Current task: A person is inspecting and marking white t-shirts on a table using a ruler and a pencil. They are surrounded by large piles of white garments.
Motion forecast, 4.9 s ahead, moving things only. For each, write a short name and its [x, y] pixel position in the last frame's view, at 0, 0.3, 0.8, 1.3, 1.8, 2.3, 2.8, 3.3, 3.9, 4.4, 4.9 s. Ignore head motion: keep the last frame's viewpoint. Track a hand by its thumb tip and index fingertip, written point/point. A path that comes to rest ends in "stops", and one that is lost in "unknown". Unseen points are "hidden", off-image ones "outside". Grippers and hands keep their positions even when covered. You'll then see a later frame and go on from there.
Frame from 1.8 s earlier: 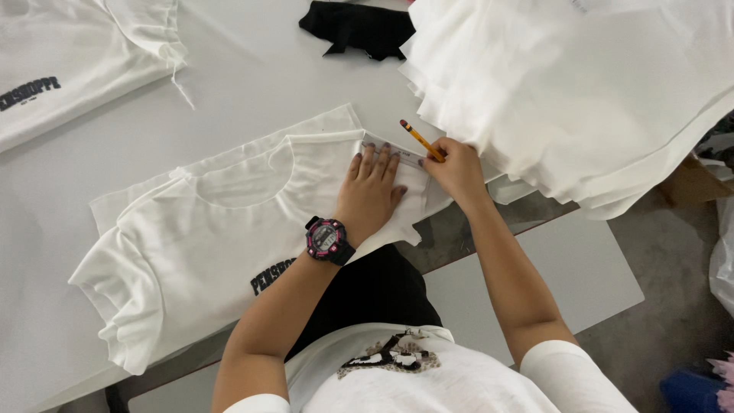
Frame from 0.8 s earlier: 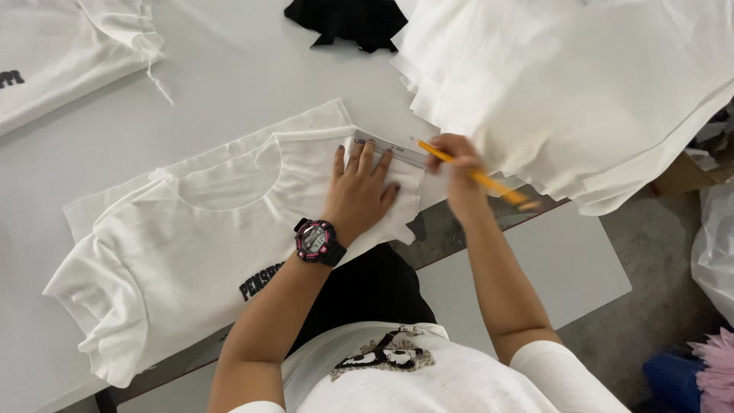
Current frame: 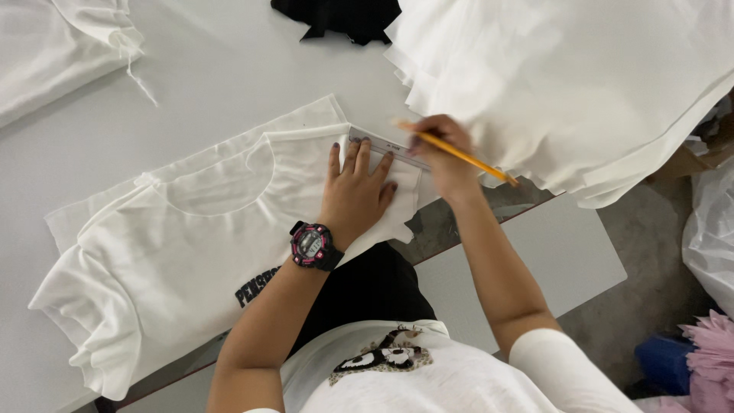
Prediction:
yellow pencil: [456, 153] [415, 124] [417, 126] [401, 119] [485, 139] [487, 139] [483, 139] [413, 181] [419, 165] [125, 267] [132, 264]
small metal ruler: [389, 148] [390, 149] [390, 148] [389, 147] [393, 147] [392, 147] [391, 146] [382, 149] [348, 164] [316, 178] [316, 178]
white t-shirt with black logo: [224, 247] [224, 247] [224, 247] [224, 247] [224, 247] [224, 247] [224, 247] [224, 252] [271, 220] [243, 238] [261, 231]
left hand: [395, 191]/[391, 161] [395, 193]/[388, 167] [396, 193]/[390, 165] [396, 193]/[388, 165] [392, 191]/[390, 159] [392, 190]/[389, 161] [391, 190]/[388, 162] [398, 191]/[396, 157] [75, 255]/[87, 258] [69, 258]/[66, 252] [70, 247]/[79, 273]
right hand: [414, 141]/[421, 135] [365, 126]/[376, 130] [368, 127]/[378, 134] [359, 140]/[365, 135] [430, 151]/[439, 153] [435, 155]/[440, 156] [433, 157]/[436, 159] [406, 165]/[403, 153] [397, 154]/[391, 147] [103, 257]/[91, 252] [104, 264]/[96, 254]

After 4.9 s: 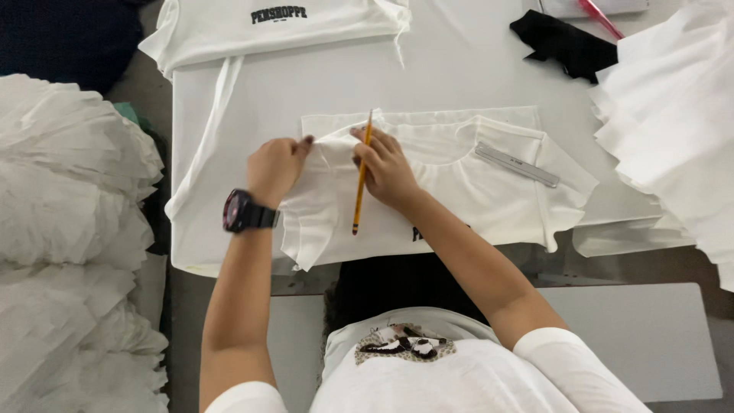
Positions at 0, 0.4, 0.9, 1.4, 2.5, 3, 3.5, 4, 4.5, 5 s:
yellow pencil: [362, 172] [359, 179] [342, 187] [346, 142] [375, 160] [375, 164] [391, 166] [478, 165] [504, 158] [388, 142]
left hand: [315, 145]/[300, 168] [313, 153]/[307, 152] [309, 158]/[301, 160] [317, 154]/[306, 156] [314, 147]/[301, 162] [311, 155]/[304, 157] [302, 161]/[287, 156] [328, 208]/[326, 169] [280, 186]/[270, 182] [312, 147]/[302, 162]
right hand: [345, 164]/[346, 154] [347, 174]/[346, 163] [343, 184]/[329, 166] [338, 136]/[327, 126] [360, 145]/[365, 141] [362, 152]/[373, 150] [374, 150]/[383, 149] [478, 159]/[479, 147] [496, 158]/[504, 144] [372, 125]/[385, 124]

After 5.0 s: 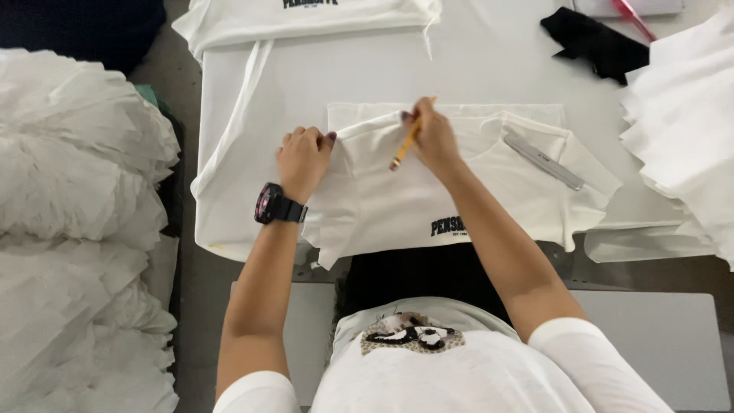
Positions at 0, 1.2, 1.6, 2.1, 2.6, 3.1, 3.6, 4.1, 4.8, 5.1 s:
yellow pencil: [412, 134] [406, 139] [367, 159] [402, 163] [527, 158] [330, 182] [347, 198] [347, 202] [371, 188] [397, 158]
small metal ruler: [544, 161] [544, 161] [544, 161] [544, 161] [547, 163] [322, 160] [309, 166] [299, 167] stops
left hand: [336, 136]/[324, 150] [369, 168]/[370, 138] [367, 173]/[370, 144] [321, 191]/[311, 159] [355, 210]/[347, 169] [323, 219]/[320, 199] [334, 224]/[309, 196] [333, 208]/[319, 185] [338, 187]/[326, 166] [351, 177]/[331, 158]
right hand: [398, 117]/[410, 116] [395, 134]/[405, 119] [356, 152]/[354, 134] [403, 142]/[404, 127] [525, 157]/[535, 149] [319, 183]/[318, 184] [331, 196]/[334, 191] [335, 192]/[332, 188] [348, 170]/[339, 157] [360, 144]/[354, 134]

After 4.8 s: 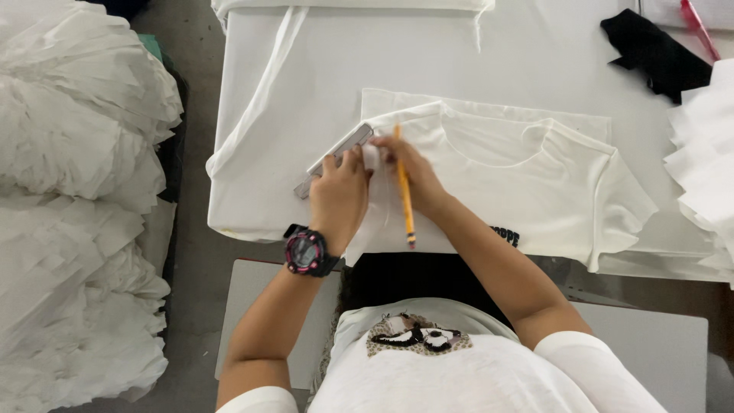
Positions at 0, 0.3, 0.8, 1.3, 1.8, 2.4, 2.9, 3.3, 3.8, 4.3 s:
yellow pencil: [404, 186] [439, 158] [421, 132] [414, 118] [416, 112] [410, 96] [360, 141] [345, 140] [345, 161] [708, 245]
small metal ruler: [334, 161] [332, 160] [331, 160] [332, 161] [332, 161] [333, 158] [323, 165] [321, 167] [320, 169] [316, 129]
left hand: [367, 179]/[356, 155] [382, 170]/[362, 147] [383, 170]/[364, 145] [385, 172]/[365, 144] [384, 170]/[365, 143] [386, 172]/[365, 144] [386, 168]/[366, 156] [385, 164]/[363, 154] [383, 164]/[359, 158] [324, 145]/[332, 122]
right hand: [381, 164]/[373, 148] [401, 138]/[394, 126] [384, 136]/[388, 134] [389, 128]/[393, 130] [388, 125]/[393, 128] [386, 122]/[389, 123] [334, 175]/[329, 168] [328, 173]/[333, 165] [334, 185]/[327, 181] [666, 246]/[649, 265]

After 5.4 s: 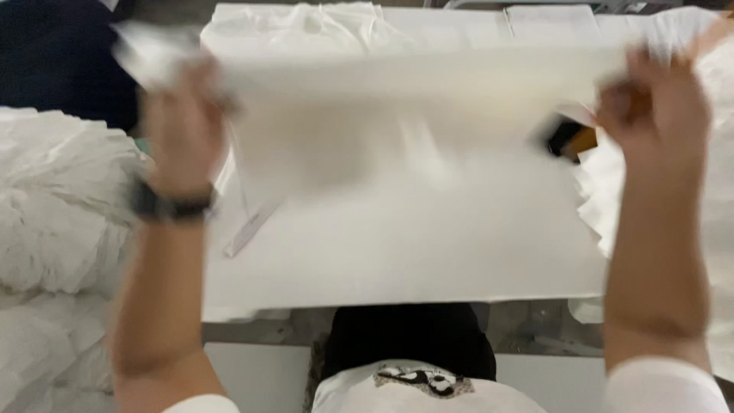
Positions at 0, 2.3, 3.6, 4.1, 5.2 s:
yellow pencil: hidden hidden hidden [462, 359] outside
white t-shirt with black logo: [396, 115] [287, 51] stops
white t-shirt with black logo: hidden [607, 287] [433, 314] [439, 295] [539, 368]
left hand: [186, 73]/[208, 84] [450, 347]/[484, 344] [339, 233]/[361, 219] [410, 266]/[465, 264] [545, 330]/[553, 328]
right hand: [625, 76]/[657, 78] outside unknown

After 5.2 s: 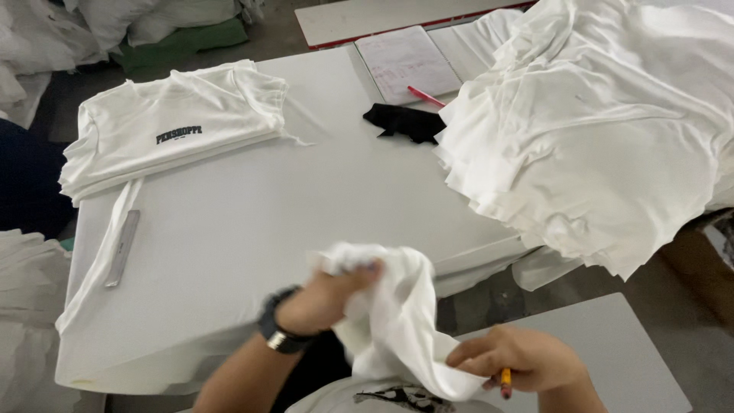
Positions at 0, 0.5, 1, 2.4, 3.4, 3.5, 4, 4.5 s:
yellow pencil: [506, 381] [492, 289] [502, 292] [472, 271] [452, 310] [453, 307] [402, 229] [419, 246]
white t-shirt with black logo: [392, 315] [346, 318] [361, 287] [304, 241] [330, 254] [332, 250] [322, 256] [323, 261]
left hand: [382, 278]/[395, 277] [260, 335]/[233, 350] [322, 318]/[338, 312] [393, 213]/[404, 203] [411, 215]/[408, 202] [415, 217]/[415, 201] [393, 199]/[385, 198] [392, 217]/[387, 218]
right hand: [493, 391]/[472, 387] [479, 314]/[464, 306] [486, 306]/[480, 301] [466, 263]/[477, 250] [447, 318]/[442, 313] [450, 310]/[445, 302] [387, 241]/[391, 234] [400, 240]/[400, 235]

